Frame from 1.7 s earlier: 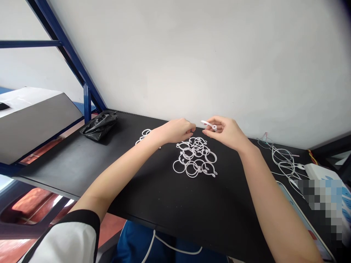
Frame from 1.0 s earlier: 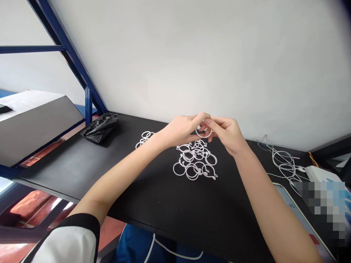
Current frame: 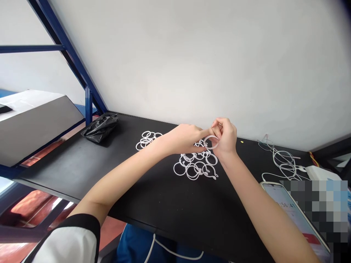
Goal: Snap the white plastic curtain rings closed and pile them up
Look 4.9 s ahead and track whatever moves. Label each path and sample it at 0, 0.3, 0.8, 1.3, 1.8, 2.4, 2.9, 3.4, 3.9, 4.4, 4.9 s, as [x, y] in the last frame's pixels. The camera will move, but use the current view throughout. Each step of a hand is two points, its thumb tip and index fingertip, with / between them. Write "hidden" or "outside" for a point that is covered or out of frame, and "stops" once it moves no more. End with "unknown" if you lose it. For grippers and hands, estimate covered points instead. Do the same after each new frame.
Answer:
white plastic curtain ring: [212, 142] [212, 140] [209, 138] [200, 127] [203, 132] [203, 134] [204, 137] [208, 136] [208, 137] [206, 137] [204, 139]
left hand: [204, 148]/[202, 142] [213, 154]/[215, 137] [203, 143]/[211, 135] [201, 134]/[203, 124] [208, 138]/[206, 131] [208, 140]/[206, 132] [207, 144]/[206, 136] [224, 151]/[210, 133] [225, 158]/[208, 130] [219, 157]/[201, 132] [215, 149]/[193, 136]
right hand: [217, 115]/[218, 130] [220, 115]/[221, 129] [213, 117]/[218, 130] [208, 128]/[208, 131] [207, 142]/[207, 144] [211, 140]/[213, 146] [213, 144]/[214, 150] [220, 141]/[218, 144] [222, 140]/[222, 144] stops

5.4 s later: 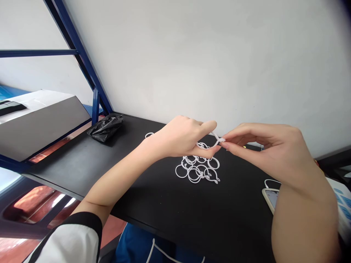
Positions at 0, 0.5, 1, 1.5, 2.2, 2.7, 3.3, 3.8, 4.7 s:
white plastic curtain ring: [209, 140] [208, 139] [208, 139] [205, 137] [161, 139] [161, 140] hidden hidden hidden
left hand: [219, 148]/[200, 140] [223, 152]/[204, 139] [219, 151]/[205, 138] [212, 146]/[205, 135] [163, 145]/[160, 137] [164, 145]/[164, 136] [177, 154]/[180, 149] [180, 153]/[181, 151] [182, 146]/[184, 148]
right hand: [225, 143]/[224, 146] [225, 142]/[223, 143] [223, 142]/[222, 143] [218, 141]/[218, 143] [211, 148]/[211, 143] [208, 152]/[209, 146] [207, 153]/[208, 146] [209, 152]/[209, 146] [207, 152]/[206, 145]

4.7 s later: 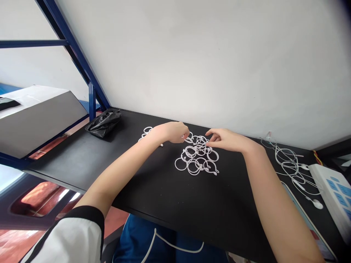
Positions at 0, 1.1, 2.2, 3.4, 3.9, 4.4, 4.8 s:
white plastic curtain ring: [188, 139] [197, 134] [200, 129] [214, 130] [212, 132] stops
left hand: [181, 139]/[184, 141] [194, 132]/[198, 137] [207, 142]/[209, 131] [224, 144]/[225, 124] [221, 138]/[214, 127] [221, 139]/[211, 127] [223, 139]/[211, 127]
right hand: [206, 145]/[206, 137] [196, 142]/[198, 137] [201, 132]/[205, 137] [229, 137]/[227, 136] [229, 138]/[228, 138] [233, 136]/[230, 138] [235, 135]/[231, 139]

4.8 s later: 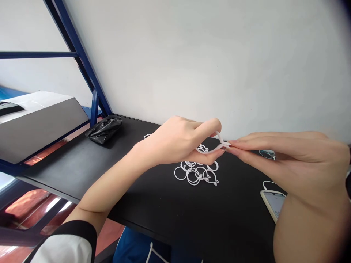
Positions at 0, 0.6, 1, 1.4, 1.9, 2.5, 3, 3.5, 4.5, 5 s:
white plastic curtain ring: [212, 142] [211, 142] [211, 142] [210, 142] [209, 142] [209, 143] [209, 142] [209, 144] [208, 145] [190, 136]
left hand: [224, 151]/[212, 139] [224, 151]/[212, 139] [225, 151]/[211, 139] [222, 152]/[210, 140] [221, 153]/[210, 140] [224, 153]/[209, 140] [222, 153]/[210, 139] [218, 154]/[212, 141] [224, 170]/[202, 141] [191, 146]/[189, 138]
right hand: [235, 147]/[232, 152] [235, 146]/[232, 150] [236, 147]/[232, 152] [235, 146]/[230, 154] [235, 147]/[231, 155] [234, 148]/[229, 152] [235, 148]/[229, 153] [229, 150]/[229, 152] [227, 147]/[229, 153] [212, 146]/[213, 151]

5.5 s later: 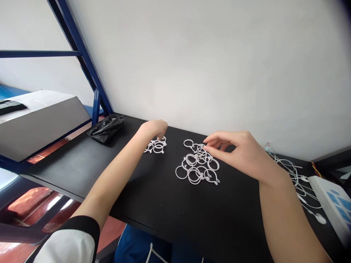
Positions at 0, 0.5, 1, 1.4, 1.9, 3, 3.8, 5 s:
white plastic curtain ring: [189, 144] [189, 144] [191, 144] [192, 143] [221, 138] [229, 152] [228, 155] [219, 151]
left hand: [158, 139]/[164, 136] [161, 139]/[164, 137] [186, 146]/[189, 148] [189, 147]/[189, 148] [205, 139]/[200, 142] [217, 155]/[200, 168] [218, 155]/[197, 168] [246, 181]/[221, 147]
right hand: [206, 148]/[206, 150] [206, 147]/[205, 148] [211, 144]/[210, 145] [214, 144]/[212, 144] [217, 143]/[217, 142] [227, 160]/[226, 156] [226, 158]/[224, 165] [227, 157]/[231, 164]

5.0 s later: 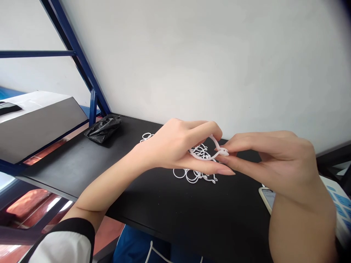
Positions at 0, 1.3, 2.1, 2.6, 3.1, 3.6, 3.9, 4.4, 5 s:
white plastic curtain ring: [205, 148] [202, 147] [204, 147] [205, 145] [205, 144] [203, 145] [202, 145] [202, 146] [204, 137]
left hand: [236, 178]/[214, 145] [220, 153]/[208, 144] [225, 159]/[210, 146] [225, 155]/[211, 144] [223, 152]/[210, 142] [224, 156]/[208, 143] [222, 157]/[208, 143] [221, 158]/[205, 143] [216, 155]/[212, 131]
right hand: [219, 155]/[222, 161] [223, 147]/[222, 153] [223, 148]/[225, 155] [224, 146]/[226, 154] [225, 143]/[224, 153] [221, 145]/[221, 152] [219, 148]/[219, 151] [220, 147]/[223, 153] [219, 146]/[223, 150]

